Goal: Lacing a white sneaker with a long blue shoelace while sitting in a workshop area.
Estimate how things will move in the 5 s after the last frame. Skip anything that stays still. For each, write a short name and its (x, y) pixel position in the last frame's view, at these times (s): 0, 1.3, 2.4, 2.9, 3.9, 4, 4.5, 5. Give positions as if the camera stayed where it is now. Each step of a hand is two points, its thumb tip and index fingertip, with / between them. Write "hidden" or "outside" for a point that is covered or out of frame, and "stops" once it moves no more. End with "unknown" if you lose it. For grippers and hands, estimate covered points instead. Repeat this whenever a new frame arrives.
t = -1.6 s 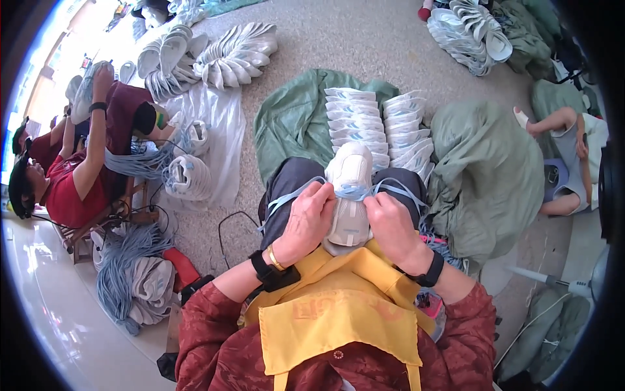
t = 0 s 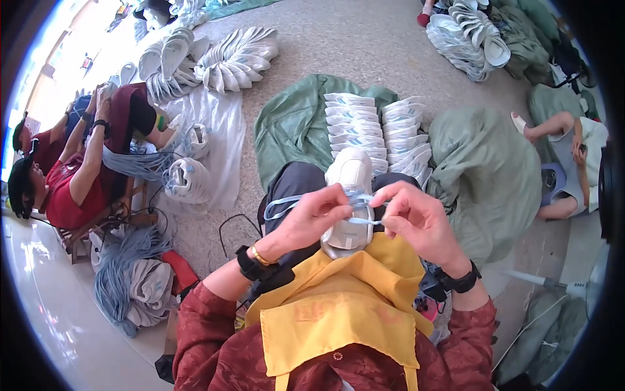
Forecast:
left hand: (348, 209)/(345, 210) (322, 206)/(316, 204) (335, 214)/(332, 202) (335, 217)/(329, 214) (269, 234)/(262, 232) (268, 230)/(261, 226) (264, 221)/(257, 219) (257, 224)/(252, 223)
right hand: (383, 219)/(388, 220) (386, 220)/(388, 215) (428, 241)/(428, 236) (368, 207)/(369, 200) (373, 222)/(376, 211) (374, 226)/(378, 217) (363, 214)/(366, 206) (368, 231)/(369, 223)

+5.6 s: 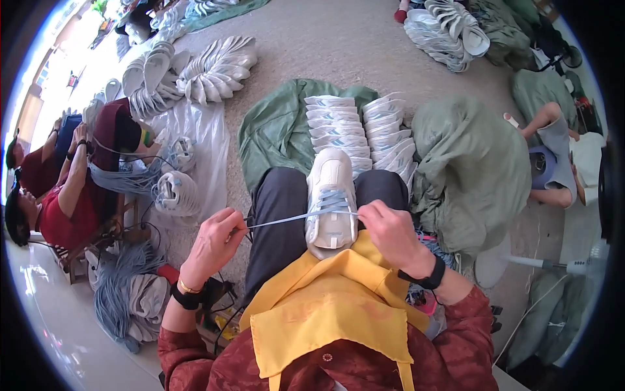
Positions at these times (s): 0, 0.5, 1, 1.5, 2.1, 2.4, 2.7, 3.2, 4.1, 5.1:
left hand: (244, 231)/(238, 229) (210, 235)/(205, 233) (156, 233)/(152, 232) (126, 235)/(124, 236) (123, 231)/(121, 230) (135, 200)/(133, 203) (166, 203)/(164, 207) (297, 237)/(291, 236) (298, 216)/(295, 215) (307, 214)/(302, 212)
right hand: (363, 221)/(364, 218) (445, 219)/(445, 216) (483, 220)/(482, 218) (490, 219)/(488, 216) (486, 225)/(484, 226) (456, 213)/(455, 220) (449, 202)/(443, 197) (363, 202)/(357, 196) (358, 204)/(354, 197) (357, 208)/(360, 205)

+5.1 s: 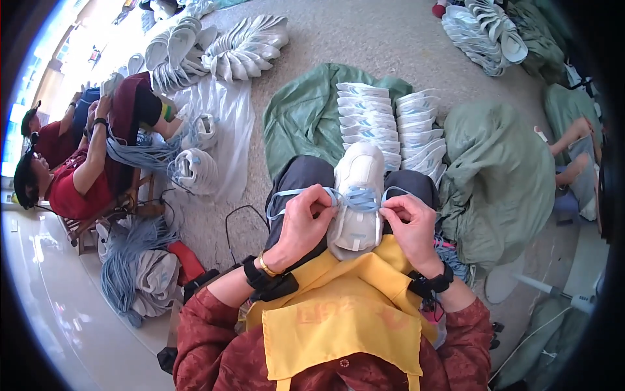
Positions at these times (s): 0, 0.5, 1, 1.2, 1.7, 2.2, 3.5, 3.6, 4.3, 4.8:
left hand: (331, 208)/(326, 207) (333, 207)/(327, 205) (337, 207)/(330, 203) (338, 205)/(330, 200) (343, 212)/(333, 207) (336, 219)/(338, 206) (367, 244)/(371, 234) (364, 232)/(363, 228) (283, 204)/(274, 197) (337, 204)/(332, 202)
right hand: (384, 208)/(388, 206) (375, 223)/(384, 209) (383, 217)/(384, 206) (380, 223)/(378, 215) (360, 225)/(364, 225) (346, 210)/(349, 210) (379, 260)/(389, 255) (381, 248)/(389, 247) (456, 226)/(454, 219) (400, 226)/(404, 220)

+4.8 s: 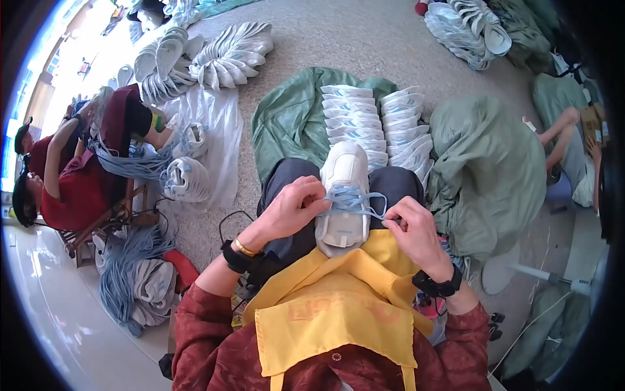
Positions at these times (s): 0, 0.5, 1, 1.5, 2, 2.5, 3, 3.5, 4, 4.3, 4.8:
left hand: (323, 203)/(318, 201) (328, 215)/(324, 207) (328, 214)/(321, 208) (330, 212)/(322, 210) (317, 222)/(308, 219) (268, 233)/(260, 234) (264, 243)/(258, 237) (265, 201)/(258, 197) (280, 156)/(274, 151) (309, 171)/(311, 161) (336, 201)/(330, 196)
right hand: (387, 221)/(391, 215) (417, 236)/(418, 235) (366, 199)/(364, 188) (365, 215)/(366, 210) (381, 210)/(377, 203) (368, 199)/(373, 196) (368, 226)/(372, 220) (361, 221)/(364, 216) (363, 219)/(366, 215) (380, 230)/(382, 231) (409, 228)/(407, 228)

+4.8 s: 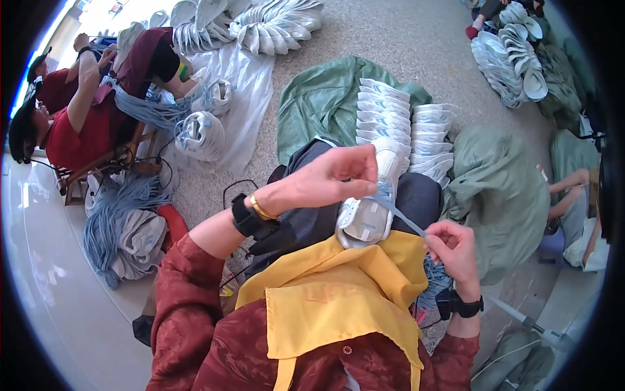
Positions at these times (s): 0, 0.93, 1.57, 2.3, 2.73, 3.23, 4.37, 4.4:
long blue shoelace: (384, 198) (372, 191) (369, 196) (370, 190) stops
left hand: (374, 193)/(370, 186) (322, 151)/(314, 149) (289, 137)/(279, 138) (357, 220)/(361, 214) (356, 210)/(353, 204) (359, 205)/(359, 201) (365, 208)/(366, 202) (366, 208)/(366, 202)
right hand: (427, 237)/(425, 236) (432, 245)/(427, 240) (410, 237)/(408, 238) (370, 228)/(373, 221) (370, 242)/(364, 234) (376, 241)/(370, 232) (377, 236)/(374, 232) (376, 236)/(374, 232)

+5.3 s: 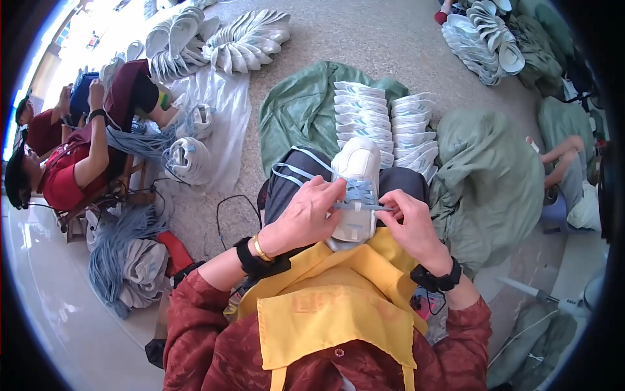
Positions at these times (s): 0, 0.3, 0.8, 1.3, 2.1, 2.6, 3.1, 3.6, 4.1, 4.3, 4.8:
left hand: (334, 210)/(338, 198) (302, 179)/(306, 172) (290, 162)/(288, 158) (327, 202)/(331, 191) (323, 198)/(326, 194) (335, 207)/(335, 203) (332, 193)/(327, 196) (347, 207)/(342, 206) (354, 217)/(351, 207) (342, 211)/(343, 202) (344, 216)/(342, 204)
right hand: (384, 210)/(388, 203) (390, 209)/(395, 212) (459, 191)/(451, 195) (510, 206)/(507, 203) (397, 196)/(392, 191) (360, 211)/(360, 213) (448, 208)/(447, 230) (429, 194)/(430, 193) (369, 215)/(373, 213) (372, 214)/(377, 212) (374, 213)/(378, 214)

